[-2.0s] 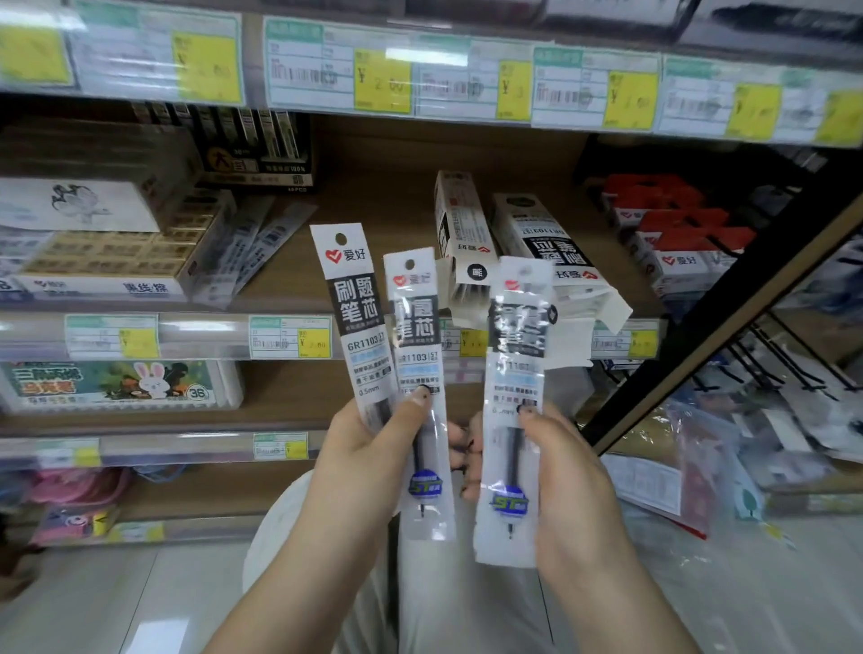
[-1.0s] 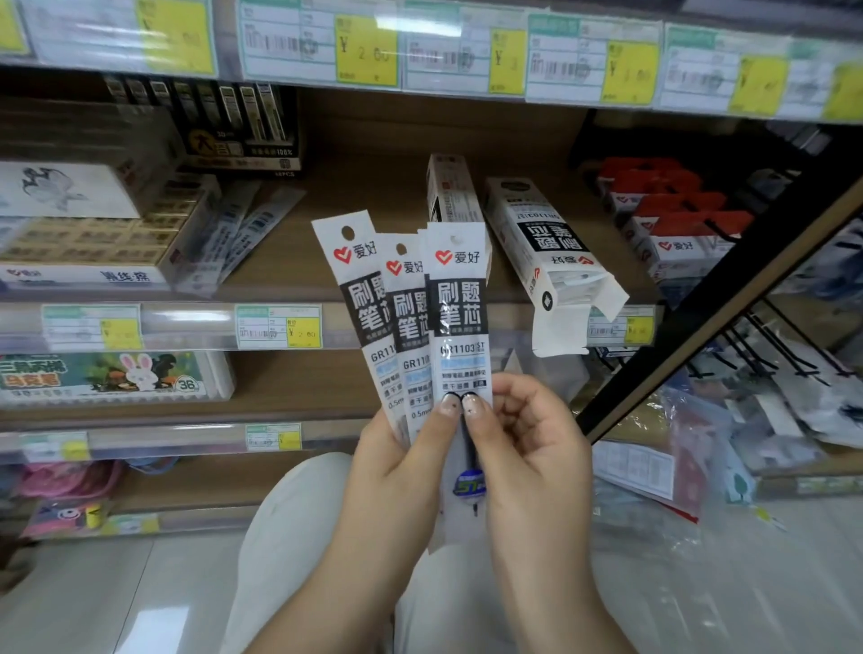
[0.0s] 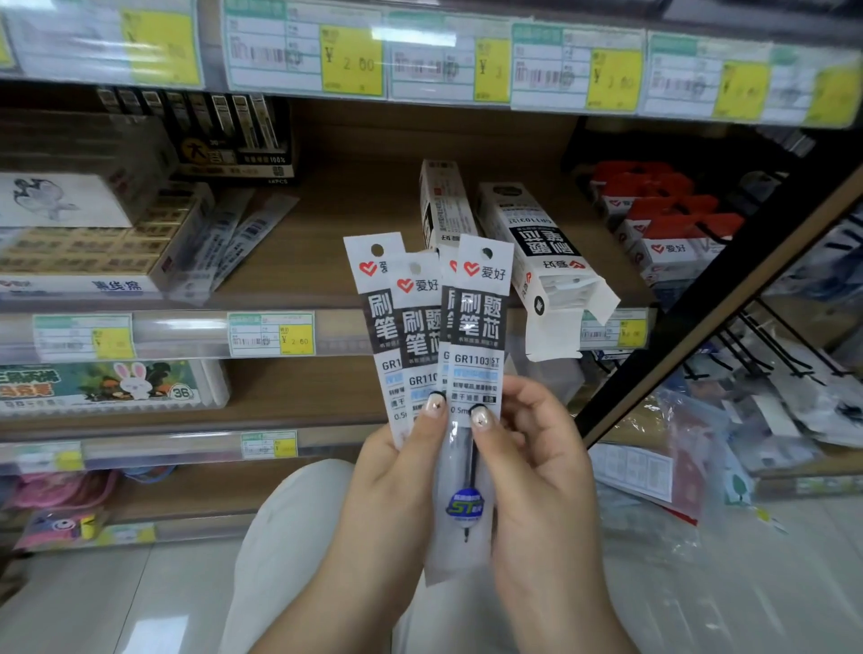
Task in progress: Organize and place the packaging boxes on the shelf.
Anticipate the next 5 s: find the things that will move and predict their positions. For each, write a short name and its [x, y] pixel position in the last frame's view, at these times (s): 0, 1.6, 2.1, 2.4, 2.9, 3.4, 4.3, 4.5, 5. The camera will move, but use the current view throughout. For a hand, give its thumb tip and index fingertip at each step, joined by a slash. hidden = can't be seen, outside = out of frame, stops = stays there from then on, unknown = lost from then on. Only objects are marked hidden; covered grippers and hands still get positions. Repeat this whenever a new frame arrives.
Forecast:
white and black pen refill box: [538, 247] [538, 247] [538, 247] [559, 241] [737, 269] [506, 542] [489, 502] [488, 485] [496, 463]
bunch of pen refill packets: [442, 378] [449, 376] [735, 368] [813, 388] [796, 388] [569, 437] [550, 432] [548, 416] [542, 399]
left hand: [445, 400]/[488, 377] [483, 462]/[506, 410] [564, 383]/[554, 388] [560, 294]/[518, 284] [541, 256]/[529, 315] [461, 501]/[432, 531] [446, 472]/[471, 485] [441, 463]/[482, 466] [469, 529]/[450, 467]
right hand: [469, 409]/[481, 376] [472, 425]/[487, 390] [658, 346]/[625, 321] [729, 341]/[716, 330] [694, 357]/[706, 336] [506, 441]/[495, 451] [486, 449]/[501, 436] [489, 432]/[507, 433] [490, 409]/[508, 405]

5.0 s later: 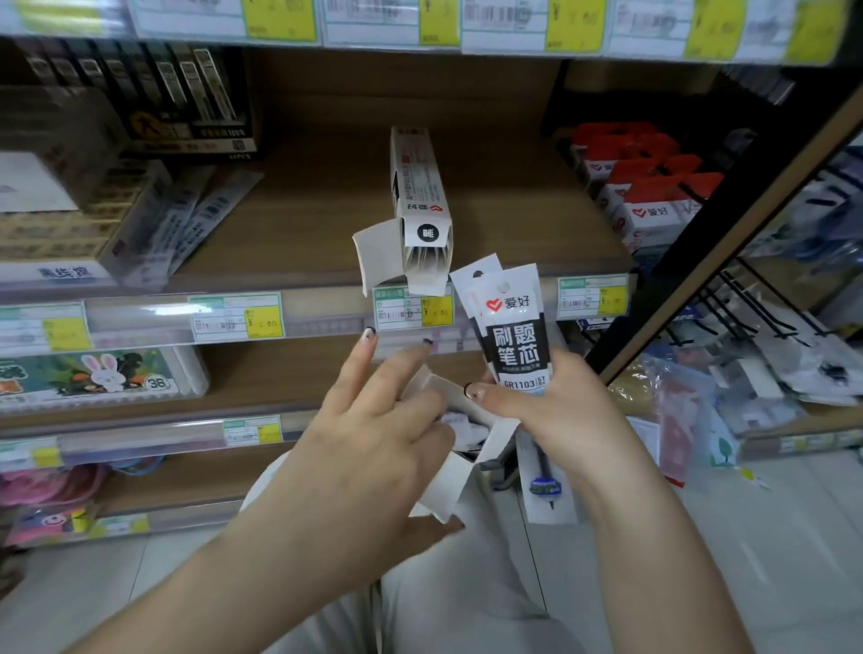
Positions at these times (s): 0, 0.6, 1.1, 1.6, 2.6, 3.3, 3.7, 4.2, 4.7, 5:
white and black pen refill box: [461, 438] [468, 437] [467, 426] [472, 434] [466, 441] [451, 434] [518, 372] [652, 257] [532, 237] [512, 229]
bunch of pen refill packets: [518, 371] [631, 268] [596, 319] [522, 332] [471, 381] [500, 353] [523, 331] hidden hidden hidden
long white pen refill packet: [173, 222] [173, 222] [173, 222] [173, 222] [173, 222] [173, 222] [173, 222] [173, 222] [173, 222] [177, 205]
left hand: [446, 505]/[426, 445] [404, 483]/[449, 447] [417, 469]/[450, 440] [427, 454]/[458, 430] [430, 445]/[451, 427] [423, 425]/[460, 403] [443, 411]/[473, 374] [563, 273]/[579, 268] [523, 355]/[546, 270] [243, 198]/[240, 164]
right hand: [465, 384]/[482, 379] [564, 237]/[562, 259] [504, 305]/[496, 303] [474, 365]/[490, 310] [467, 365]/[486, 368] [477, 362]/[456, 379] [524, 354]/[545, 282] [702, 230]/[643, 181] [581, 284]/[568, 228] [553, 269]/[543, 198]

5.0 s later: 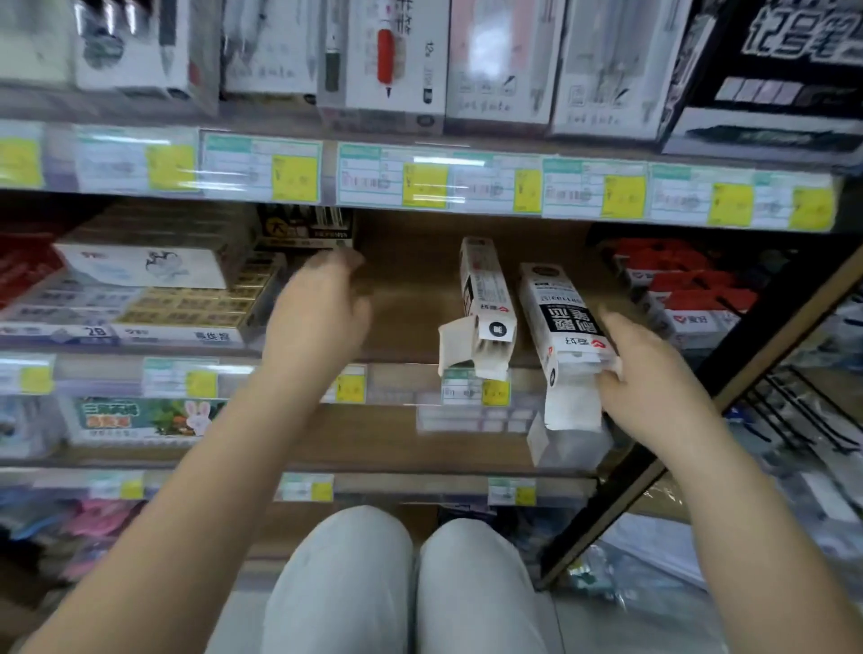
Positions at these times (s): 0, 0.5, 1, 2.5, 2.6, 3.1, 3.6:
white and black pen refill box: [565, 328] [560, 326] [560, 326] [612, 321] [610, 324] [556, 317] [560, 323]
white and black pen refill box: [487, 299] [487, 299] [487, 299] [487, 299] [487, 299] [500, 307] [521, 290]
long white pen refill packet: [295, 287] [304, 266] [334, 244] [778, 306] [738, 313] [661, 321] [647, 325]
long white pen refill packet: [324, 285] [329, 268] [349, 254] [775, 309] [734, 314] [660, 323] [647, 328]
left hand: [355, 290]/[355, 265] [299, 307]/[306, 278] [273, 295]/[285, 273] [585, 331]/[577, 372] [536, 335]/[523, 318] [451, 292]/[440, 325] [460, 280]/[440, 316]
right hand: [601, 365]/[593, 304] [613, 321]/[591, 247] [607, 334]/[593, 271] [675, 321]/[671, 338] [673, 321]/[665, 315] [617, 352]/[617, 362] [615, 353]/[614, 362]

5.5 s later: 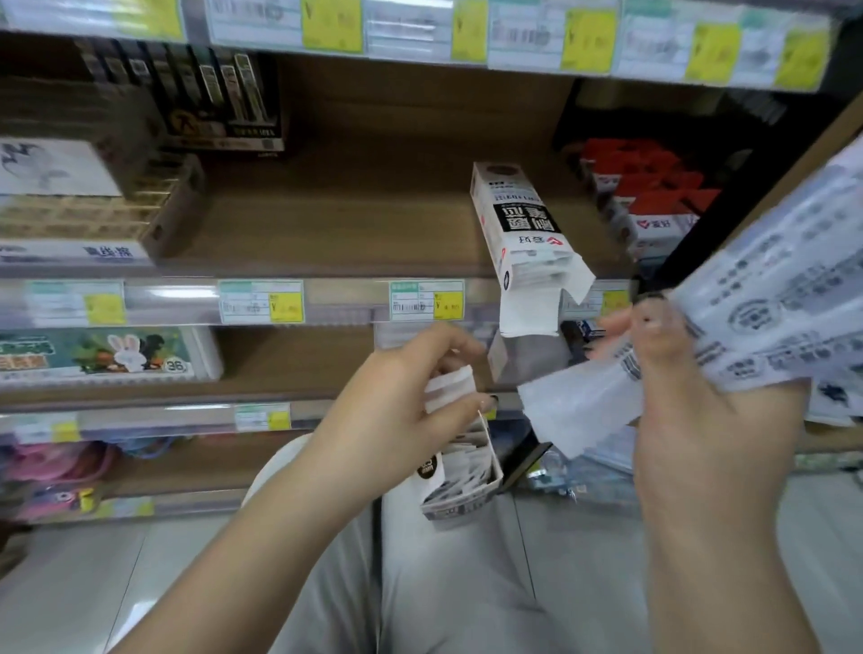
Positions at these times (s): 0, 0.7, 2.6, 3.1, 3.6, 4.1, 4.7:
long white pen refill packet: hidden hidden [592, 316] [494, 322] [423, 351] [471, 346] [595, 296]
long white pen refill packet: hidden hidden [653, 342] [581, 343] [628, 269] [481, 279] [680, 206]

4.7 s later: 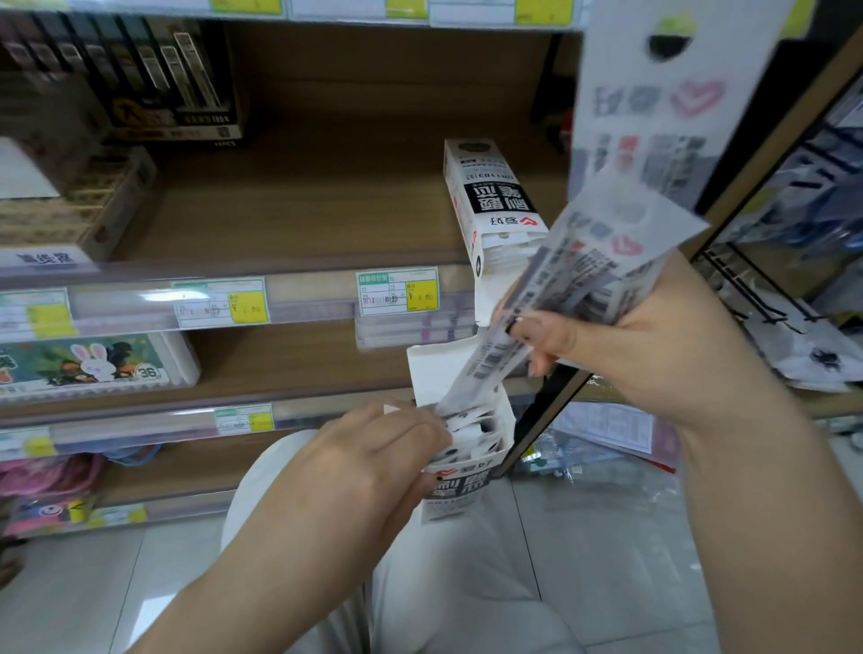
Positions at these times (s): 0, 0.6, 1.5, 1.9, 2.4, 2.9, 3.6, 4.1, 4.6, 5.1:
white and black pen refill box: [465, 452] [466, 456] [460, 463] [451, 463] [450, 460] [452, 470] [458, 490] [450, 487] [442, 479] [436, 480]
long white pen refill packet: [560, 283] [466, 371] [451, 388] [438, 400] [445, 401] [452, 417] [464, 443] [442, 422] [442, 418] [442, 413]
long white pen refill packet: [647, 175] [493, 267] [413, 344] [395, 362] [405, 360] [408, 393] [418, 425] [413, 394] [405, 418] [411, 418]
left hand: [437, 470]/[451, 440] [433, 473]/[446, 446] [433, 468]/[445, 442] [424, 469]/[438, 440] [420, 466]/[436, 440] [422, 472]/[438, 445] [430, 495]/[449, 468] [422, 492]/[439, 458] [418, 483]/[446, 439] [419, 481]/[434, 451]
right hand: [494, 321]/[504, 319] [454, 353]/[483, 358] [457, 381]/[490, 381] [436, 382]/[465, 382] [468, 383]/[482, 382] [483, 397]/[461, 385] [480, 421]/[476, 421] [455, 422]/[479, 410] [455, 421]/[445, 418] [470, 423]/[483, 439]

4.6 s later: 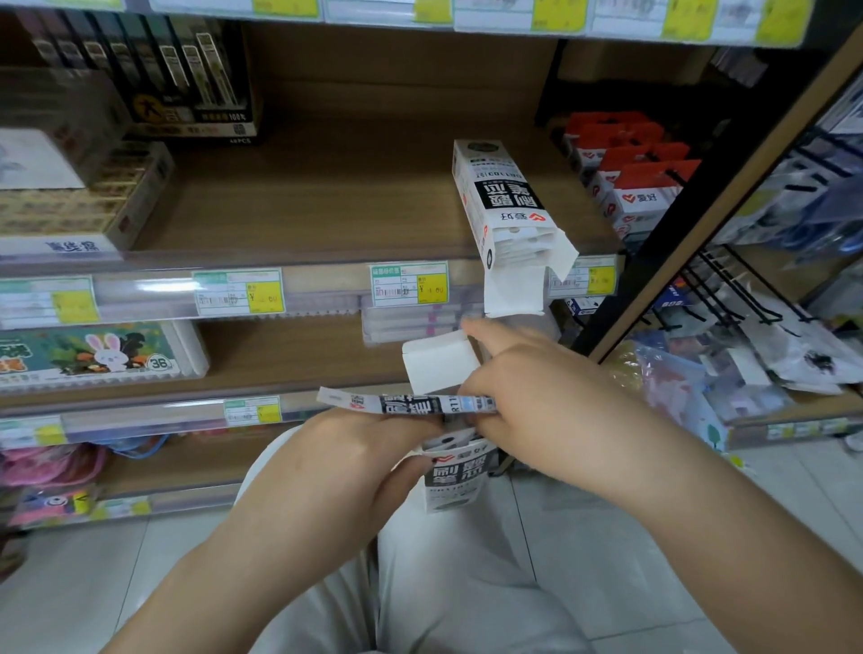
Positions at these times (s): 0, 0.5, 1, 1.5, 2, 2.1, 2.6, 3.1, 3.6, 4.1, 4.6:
white and black pen refill box: [456, 458] [450, 459] [456, 450] [455, 450] [450, 455] [449, 454] [447, 444] [445, 453] [445, 450] stops
long white pen refill packet: [418, 403] [423, 403] [441, 361] [436, 386] [434, 389] [434, 381] [496, 292] [475, 305] [472, 307] [475, 313] [481, 309]
left hand: [433, 462]/[459, 421] [434, 461]/[447, 432] [431, 449]/[447, 424] [430, 449]/[448, 423] [429, 454]/[444, 428] [427, 451]/[440, 425] [433, 396]/[430, 380] [436, 374]/[464, 366] [430, 391]/[442, 387] [468, 442]/[448, 419] [453, 425]/[469, 392]
right hand: [466, 405]/[456, 404] [480, 409]/[493, 422] [456, 389]/[471, 388] [464, 401]/[472, 405] [473, 401]/[491, 422] [461, 397]/[479, 420] [451, 388]/[441, 374] [433, 409]/[432, 348] [432, 405]/[432, 350] [442, 413]/[435, 359] [434, 409]/[431, 359]

